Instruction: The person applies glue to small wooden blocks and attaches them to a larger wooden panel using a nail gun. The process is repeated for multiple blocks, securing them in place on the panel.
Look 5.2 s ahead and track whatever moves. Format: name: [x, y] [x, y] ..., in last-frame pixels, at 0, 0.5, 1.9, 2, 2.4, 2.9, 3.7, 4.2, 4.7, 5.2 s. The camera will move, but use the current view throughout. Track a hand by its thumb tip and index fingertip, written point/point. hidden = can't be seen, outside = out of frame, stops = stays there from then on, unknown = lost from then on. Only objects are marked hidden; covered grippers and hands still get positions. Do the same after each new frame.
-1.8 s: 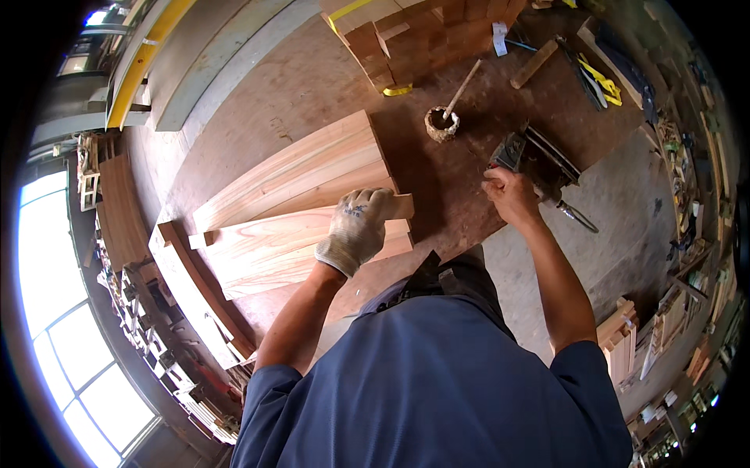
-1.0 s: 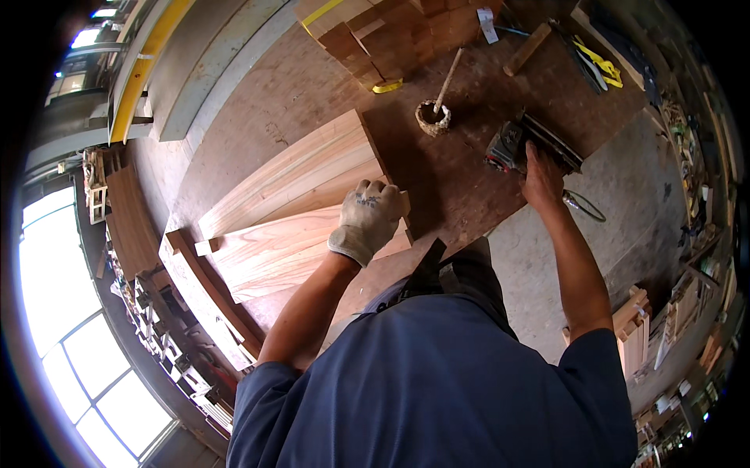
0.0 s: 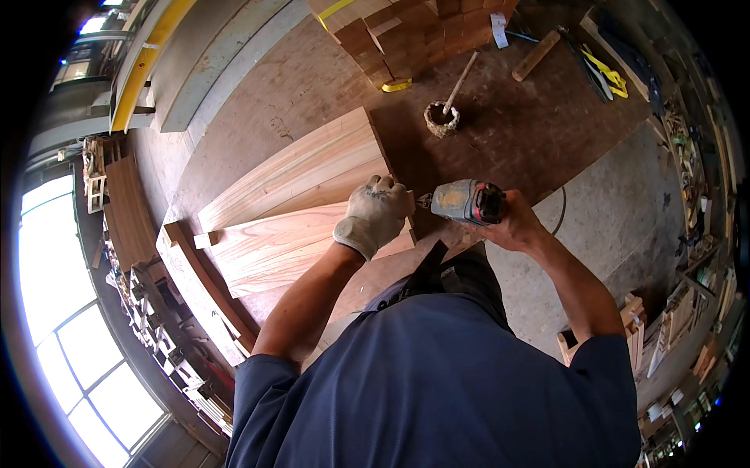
grey pneumatic nail gun: [468, 201] [465, 200] [349, 172] [343, 173] [326, 180] [319, 188] [458, 155] [520, 146] [503, 173] [500, 170]
long wooden slat with end block: [293, 223] [291, 223] [278, 223] [278, 222] [283, 218] [281, 218] [271, 226] [269, 231] [266, 236] [261, 236]
small wooden block: [408, 201] [408, 201] [397, 194] [398, 193] [405, 189] [405, 191] [412, 192] [417, 193] [411, 194] [394, 195]
left hand: [400, 216]/[401, 192] [401, 213]/[401, 193] [430, 189]/[426, 171] [432, 184]/[428, 169] [441, 180]/[435, 172] [438, 190]/[435, 181] [421, 188]/[417, 182] [406, 187]/[404, 184] [398, 193]/[398, 187] [349, 242]/[333, 229]
right hand: [467, 224]/[464, 204] [465, 221]/[461, 202] [360, 191]/[375, 169] [354, 193]/[370, 171] [344, 191]/[362, 169] [337, 198]/[350, 169] [344, 204]/[341, 157] [532, 172]/[537, 148] [470, 202]/[463, 173] [409, 212]/[414, 187]

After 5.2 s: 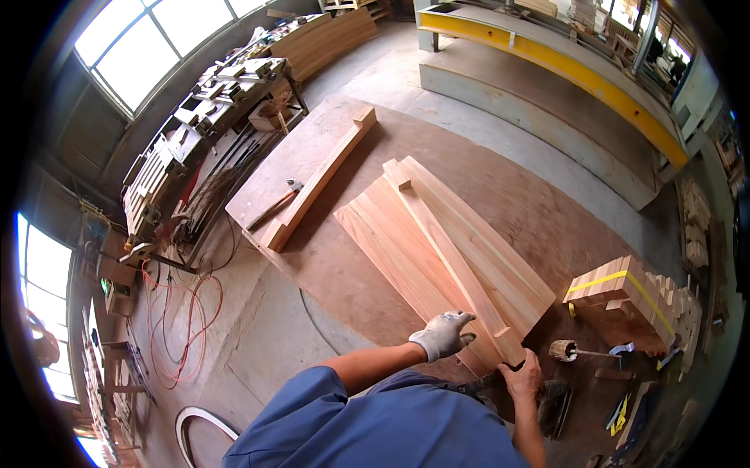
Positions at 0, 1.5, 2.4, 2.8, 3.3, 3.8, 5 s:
long wooden slat with end block: [452, 257] [335, 176] [330, 181] stops
long plain wooden slat: [398, 281] [398, 281] [449, 300] stops
small wooden block: hidden hidden hidden hidden [613, 304] [615, 313] [554, 325]
small wooden block: hidden hidden hidden hidden hidden [612, 325] [560, 375]
left hand: [473, 335]/[471, 315] [332, 213]/[321, 202] [387, 197]/[370, 183] [528, 294]/[533, 276] [579, 333]/[584, 321] [553, 349]/[557, 335] [553, 318]/[554, 322]
right hand: [503, 363]/[520, 357] [489, 385]/[500, 386] [509, 368]/[514, 368] [589, 366]/[587, 368] [604, 306]/[614, 314] [604, 323]/[613, 330] [576, 360]/[579, 366]

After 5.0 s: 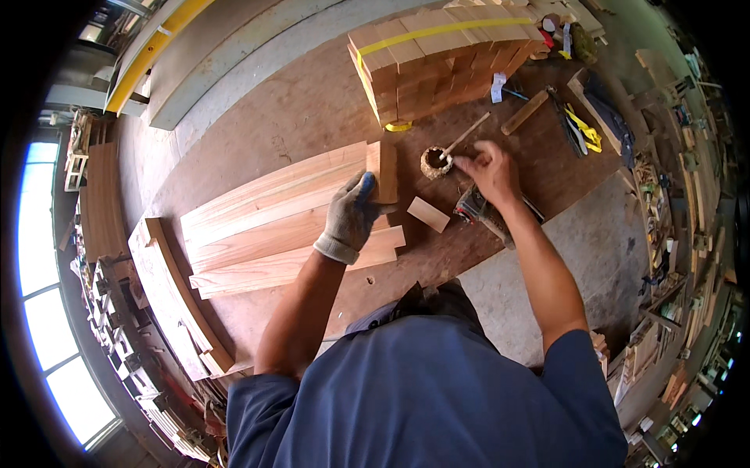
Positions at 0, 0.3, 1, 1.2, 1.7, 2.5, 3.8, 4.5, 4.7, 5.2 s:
long glue brush: [466, 133] [461, 142] [487, 158] [484, 159] [487, 157] [474, 201] [461, 151] [487, 164] [486, 178] [494, 159]
small wooden block: [381, 173] [405, 177] [404, 174] [407, 174] [422, 175] [417, 170] [402, 172] stops
left hand: [365, 174]/[381, 168] [395, 185]/[412, 180] [386, 176]/[403, 173] [391, 174]/[407, 172] [405, 171]/[424, 169] [399, 170]/[418, 167] [385, 174]/[403, 171] stops
right hand: [458, 159]/[473, 155] [451, 140]/[458, 142] [502, 147]/[494, 155] [519, 151]/[506, 158] [516, 154]/[504, 157] [498, 196]/[488, 198] [451, 149]/[454, 151] [511, 163]/[499, 163] [505, 174]/[494, 173] [517, 158]/[505, 156]

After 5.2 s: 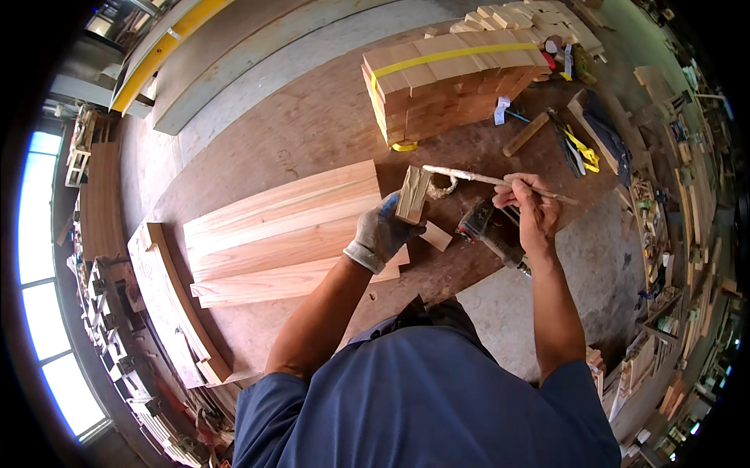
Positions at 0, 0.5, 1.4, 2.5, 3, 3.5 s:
grey pneumatic nail gun: [485, 227] [485, 227] [485, 227] [485, 227] [515, 223] [519, 235]
long glue brush: [497, 183] [489, 204] [480, 228] [457, 148] stops
small wooden block: [412, 194] [412, 193] [410, 190] [395, 256] [401, 254] [401, 255]
left hand: [394, 193]/[414, 190] [393, 193]/[412, 190] [389, 189]/[410, 189] [381, 268]/[387, 243] [394, 267]/[396, 242] [394, 264]/[395, 246]
right hand: [519, 181]/[507, 179] [510, 197]/[498, 196] [499, 230]/[487, 225] [486, 237]/[494, 224] [487, 250]/[496, 220] [473, 268]/[472, 249]

